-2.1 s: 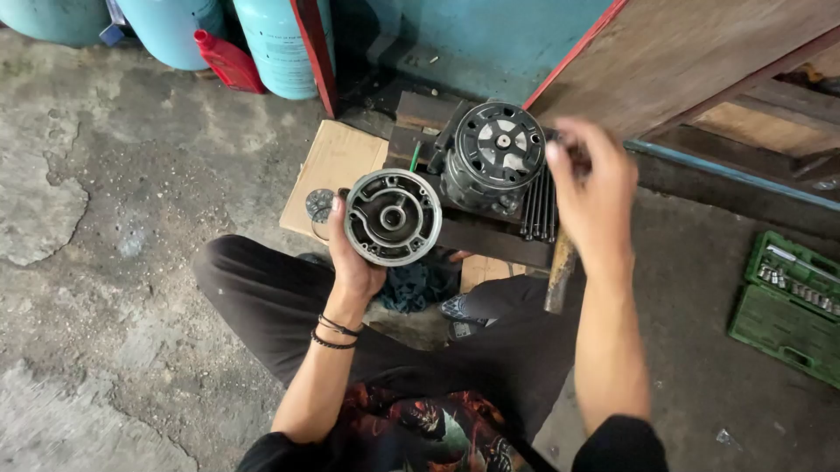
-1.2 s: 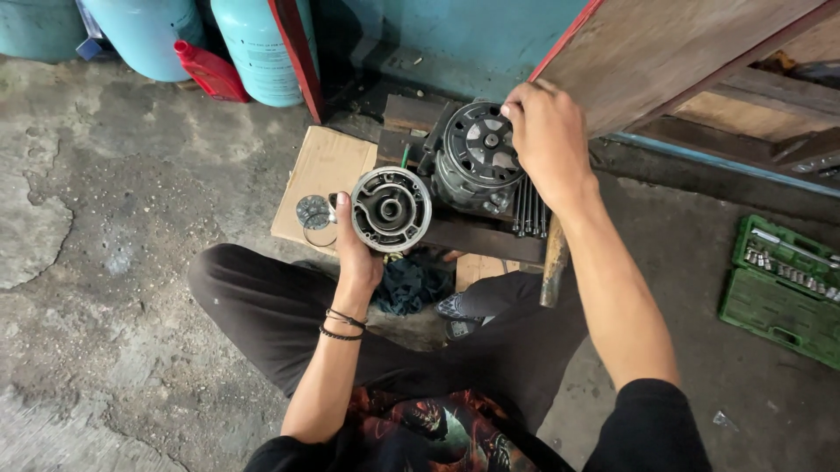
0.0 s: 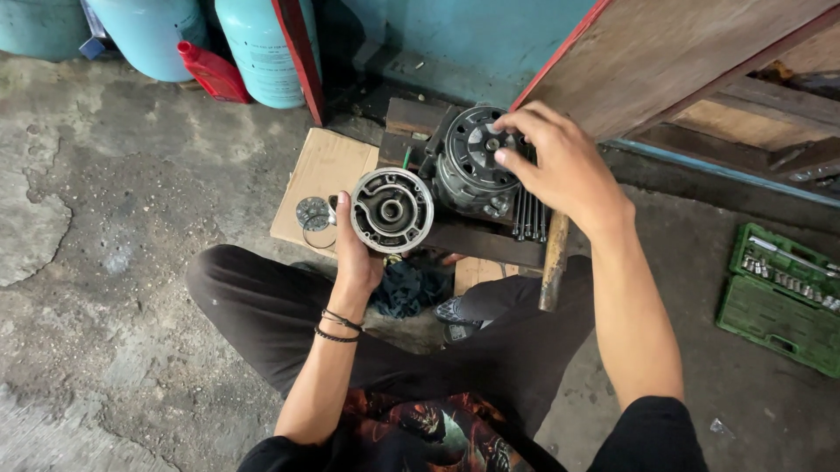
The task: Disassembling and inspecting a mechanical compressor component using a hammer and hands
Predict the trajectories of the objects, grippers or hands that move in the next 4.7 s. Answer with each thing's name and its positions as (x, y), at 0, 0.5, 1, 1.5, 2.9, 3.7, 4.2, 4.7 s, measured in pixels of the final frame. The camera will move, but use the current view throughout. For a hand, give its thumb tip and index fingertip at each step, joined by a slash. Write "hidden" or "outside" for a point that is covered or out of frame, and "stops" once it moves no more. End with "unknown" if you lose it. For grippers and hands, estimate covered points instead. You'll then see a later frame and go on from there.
round aluminum compressor head cover: (391, 210) (355, 190) (335, 198) (320, 204) (261, 153) (334, 143) (359, 149) (346, 153)
left hand: (332, 187)/(375, 185) (300, 179)/(326, 177) (292, 182)/(313, 180) (282, 193)/(304, 188) (271, 167)/(278, 169) (340, 154)/(330, 155) (340, 171)/(348, 180) (347, 181)/(355, 190)
right hand: (506, 154)/(496, 130) (542, 188)/(545, 164) (416, 250)/(422, 225) (412, 232)/(414, 227) (320, 184)/(323, 179) (362, 172)/(368, 176) (384, 176)/(384, 180) (380, 183)/(382, 186)

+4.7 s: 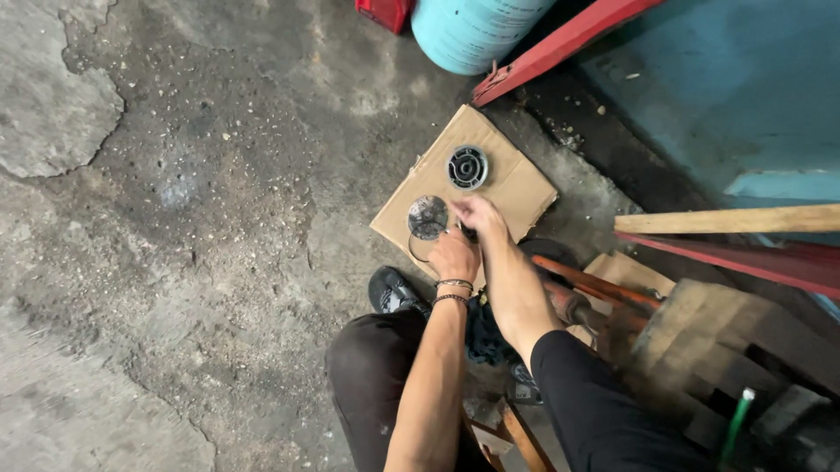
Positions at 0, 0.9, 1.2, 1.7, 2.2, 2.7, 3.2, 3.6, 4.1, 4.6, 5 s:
thin black gasket with cutouts: (793, 459) (793, 459) (793, 459) (793, 459) outside outside outside outside outside outside (531, 389)
left hand: (459, 238)/(461, 245) (514, 189)/(521, 170) (675, 381)/(693, 354) outside outside outside outside outside outside outside (476, 397)/(467, 380)
right hand: (463, 197)/(461, 198) (465, 328)/(463, 326) outside outside outside outside outside outside outside outside outside

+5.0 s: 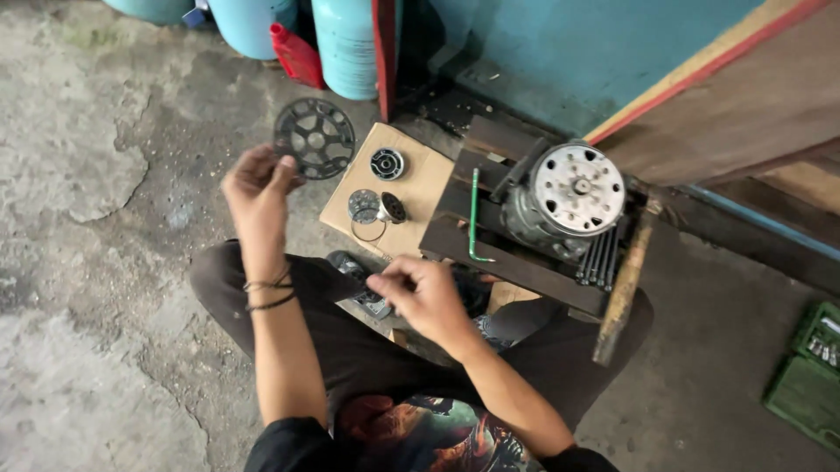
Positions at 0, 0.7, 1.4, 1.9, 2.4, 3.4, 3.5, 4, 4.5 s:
thin black gasket with cutouts: (314, 138) (363, 183) (403, 213) (405, 212) (410, 186) (405, 165) stops
left hand: (289, 158)/(283, 150) (349, 195)/(344, 196) (375, 225)/(373, 223) (380, 226)/(379, 225) (382, 233)/(383, 231) (390, 170)/(393, 164) (389, 139)/(392, 130) (538, 181)/(543, 114) (555, 209)/(563, 107)
right hand: (372, 281)/(378, 286) (373, 209)/(376, 212) (407, 220)/(408, 221) (409, 218)/(412, 220) (411, 191)/(418, 193) (406, 237)/(404, 241) (396, 238)/(397, 237) (555, 251)/(559, 233) (580, 203)/(630, 145)

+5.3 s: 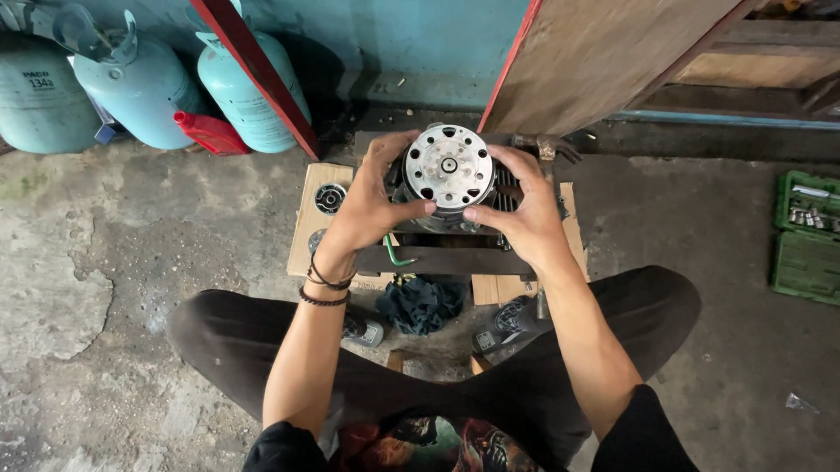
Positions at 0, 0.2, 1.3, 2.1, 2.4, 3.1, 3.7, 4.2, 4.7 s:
silver valve plate with holes: (449, 167) (448, 168) (437, 153) (236, 224) (236, 207) (341, 223) (361, 208) (354, 199) (311, 187)
left hand: (439, 214)/(420, 139) (438, 217)/(420, 138) (402, 170)/(395, 119) (206, 225)/(190, 208) (208, 210)/(200, 198) (218, 202)/(214, 191) (225, 178)/(224, 168) (240, 188)/(234, 176) (232, 175)/(233, 190)
right hand: (459, 212)/(488, 146) (463, 209)/(490, 144) (462, 203)/(489, 127) (267, 237)/(275, 234) (254, 215)/(259, 219) (348, 235)/(350, 236) (367, 220)/(368, 220) (362, 212)/(363, 211) (350, 208)/(355, 204)

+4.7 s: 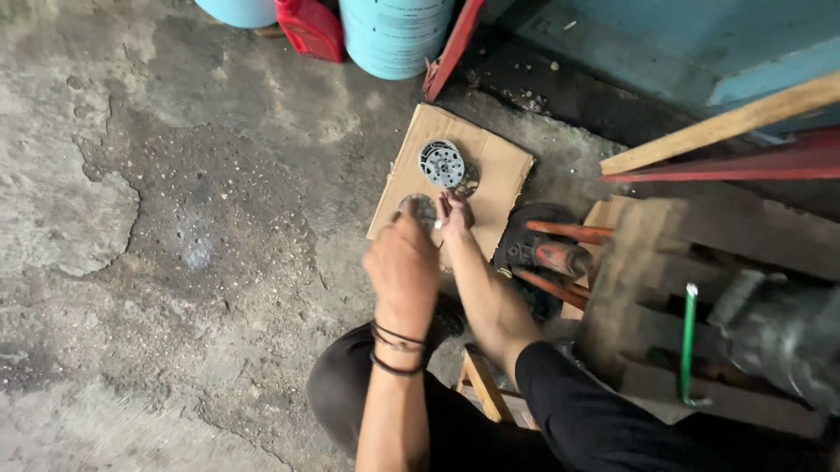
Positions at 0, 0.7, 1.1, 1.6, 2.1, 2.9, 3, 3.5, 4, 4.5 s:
thin steel reed valve disc with petal slots: outside outside outside outside outside (815, 329) (824, 335) outside outside outside
left hand: (421, 210)/(416, 229) (445, 239)/(444, 220) (768, 401)/(787, 351) (778, 372)/(792, 325) (761, 371)/(791, 308) (705, 349)/(739, 280) (725, 362)/(748, 289) (776, 379)/(776, 315) (777, 376)/(783, 314) (784, 382)/(794, 321)
right hand: (451, 195)/(457, 191) (480, 382)/(479, 365) (825, 424)/(828, 379) outside (811, 374)/outside (775, 365)/(806, 291) (775, 366)/(806, 292) (811, 369)/(833, 297) (803, 363)/(836, 289) (804, 378)/outside

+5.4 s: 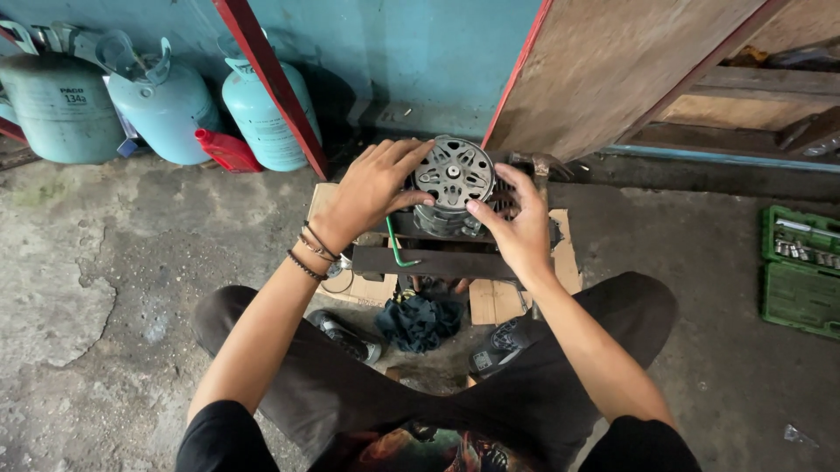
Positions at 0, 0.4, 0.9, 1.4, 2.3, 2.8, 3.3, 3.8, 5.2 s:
thin steel reed valve disc with petal slots: (453, 173) (453, 174) (452, 177) (455, 177) (306, 166) (309, 209) (311, 210) (311, 212) (305, 206)
left hand: (435, 202)/(432, 144) (426, 168)/(425, 142) (419, 161)/(422, 153) (427, 158)/(434, 153) (272, 178)/(274, 171) (286, 225)/(288, 218) (288, 226)/(289, 219) (286, 226)/(288, 219) (281, 221)/(282, 213)
right hand: (468, 205)/(498, 165) (463, 211)/(494, 173) (469, 196)/(490, 164) (476, 164)/(476, 144) (444, 207)/(438, 193) (429, 204)/(427, 204) (427, 199)/(426, 201) (428, 194)/(427, 196) (465, 138)/(463, 137)

